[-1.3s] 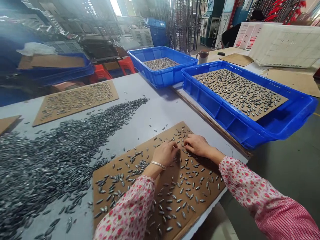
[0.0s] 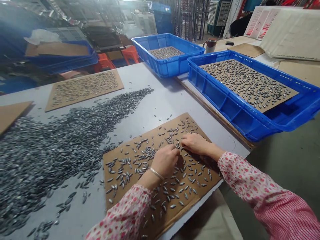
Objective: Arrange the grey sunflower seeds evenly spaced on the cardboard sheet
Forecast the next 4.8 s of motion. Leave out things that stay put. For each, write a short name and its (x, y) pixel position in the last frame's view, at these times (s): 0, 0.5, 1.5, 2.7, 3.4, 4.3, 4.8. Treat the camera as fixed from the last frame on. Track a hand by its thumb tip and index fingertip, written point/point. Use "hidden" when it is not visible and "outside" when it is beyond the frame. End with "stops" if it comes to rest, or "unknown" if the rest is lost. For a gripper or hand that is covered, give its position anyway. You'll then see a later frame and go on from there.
left hand: (177, 153)/(177, 155) (177, 157)/(177, 158) (180, 158)/(180, 160) (174, 158)/(174, 159) (174, 152)/(174, 154) (178, 147)/(178, 148) (178, 144)/(177, 147)
right hand: (183, 146)/(185, 146) (185, 145)/(186, 146) (186, 147)/(187, 148) (179, 145)/(179, 145) (180, 142)/(180, 143) (183, 135)/(183, 137) (186, 141)/(186, 142)

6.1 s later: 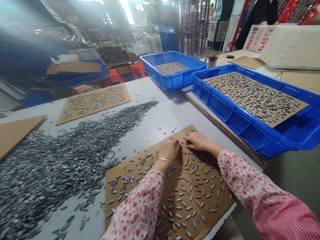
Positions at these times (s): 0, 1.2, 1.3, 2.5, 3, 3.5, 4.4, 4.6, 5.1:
small bunch of grey sunflower seeds: (183, 142) (196, 142) (195, 142) (167, 168) (161, 178) (153, 190) (151, 193) stops
left hand: (178, 144)/(178, 145) (188, 143)/(186, 145) (187, 143)/(185, 144) (168, 153)/(167, 152) (140, 239)/(142, 235) (146, 209)/(150, 206) (146, 207)/(148, 207) (143, 205)/(144, 204) (143, 204)/(144, 205)
right hand: (188, 145)/(188, 145) (205, 141)/(204, 141) (201, 142)/(200, 141) (220, 147)/(220, 149) (200, 189)/(199, 187) (162, 195)/(162, 192) (160, 202)/(163, 200) (160, 199)/(161, 196) (162, 198)/(164, 196)

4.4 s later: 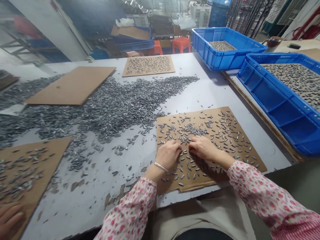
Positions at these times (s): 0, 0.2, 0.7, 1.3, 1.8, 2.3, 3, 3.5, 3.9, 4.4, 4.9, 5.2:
small bunch of grey sunflower seeds: (186, 140) (185, 140) (185, 140) (185, 141) (189, 141) (190, 140) (192, 135) (193, 135) (191, 134) (187, 135) (182, 136) (183, 139)
left hand: (180, 148)/(180, 150) (179, 145)/(179, 146) (178, 146)/(177, 147) (184, 151)/(183, 154) (184, 152)/(183, 155) (187, 148)/(189, 149) (186, 143)/(185, 143) (190, 141)/(189, 144) (186, 140)/(185, 140) (182, 139)/(181, 140) (179, 143)/(179, 144) (180, 144)/(179, 145)
right hand: (190, 149)/(191, 149) (190, 148)/(190, 147) (191, 148)/(192, 147) (188, 141)/(189, 142) (194, 147)/(194, 148) (194, 146)/(194, 147) (198, 140)/(199, 140) (197, 141)/(197, 141) (195, 142)/(196, 142) (192, 140)/(192, 141) (185, 138)/(184, 140) (186, 141)/(186, 142)

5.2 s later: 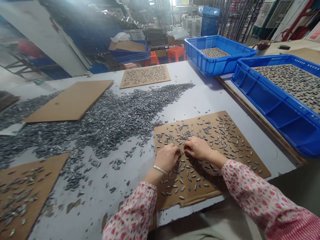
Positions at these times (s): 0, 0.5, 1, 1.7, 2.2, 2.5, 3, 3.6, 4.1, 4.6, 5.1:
small bunch of grey sunflower seeds: (182, 147) (181, 149) (178, 151) (180, 157) (178, 162) (180, 164) (184, 160) (177, 161) (172, 155) (168, 150) (166, 151)
left hand: (179, 153)/(179, 154) (178, 152)/(179, 153) (174, 155)/(175, 156) (174, 162)/(175, 163) (172, 166)/(172, 167) (174, 170)/(176, 172) (180, 165)/(178, 166) (166, 162)/(166, 164) (163, 161)/(163, 162) (167, 157)/(167, 158) (161, 156)/(161, 156)
right hand: (185, 150)/(185, 150) (184, 150)/(185, 151) (183, 154)/(183, 155) (184, 159)/(186, 160) (184, 162)/(185, 162) (185, 164)/(186, 165) (188, 156)/(190, 157) (189, 166)/(190, 167) (182, 155)/(183, 156) (174, 151)/(174, 151) (170, 152)/(172, 151)

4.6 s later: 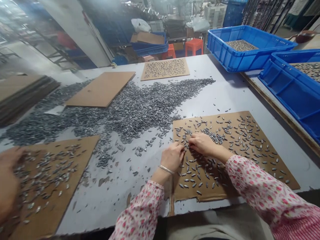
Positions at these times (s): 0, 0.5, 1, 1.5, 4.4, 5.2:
small bunch of grey sunflower seeds: (186, 144) (184, 145) (183, 145) (180, 145) (186, 147) (180, 133)
left hand: (184, 150)/(184, 151) (179, 149)/(178, 149) (178, 145)/(179, 146) (176, 148)/(178, 146) (173, 154)/(175, 150) (172, 135)/(174, 132)
right hand: (191, 146)/(191, 146) (188, 146)/(189, 146) (189, 149)/(189, 150) (184, 146)/(186, 147) (248, 137)/(246, 135) (187, 129)/(187, 128)

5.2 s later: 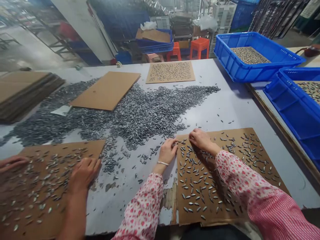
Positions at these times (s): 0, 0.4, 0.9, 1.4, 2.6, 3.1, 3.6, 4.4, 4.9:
left hand: (176, 144)/(178, 141) (179, 140)/(180, 141) (177, 142)/(178, 141) (180, 140)/(180, 140) (180, 148)/(179, 150) (180, 148)/(180, 150) (180, 144)/(182, 145) (184, 145)/(183, 147) (180, 145)/(180, 146)
right hand: (191, 138)/(190, 137) (187, 139)/(187, 138) (186, 135)/(186, 136) (187, 141)/(188, 142) (185, 143)/(185, 142) (183, 143)/(184, 143) (187, 141)/(188, 140) (188, 143)/(189, 144) (190, 145)/(192, 145)

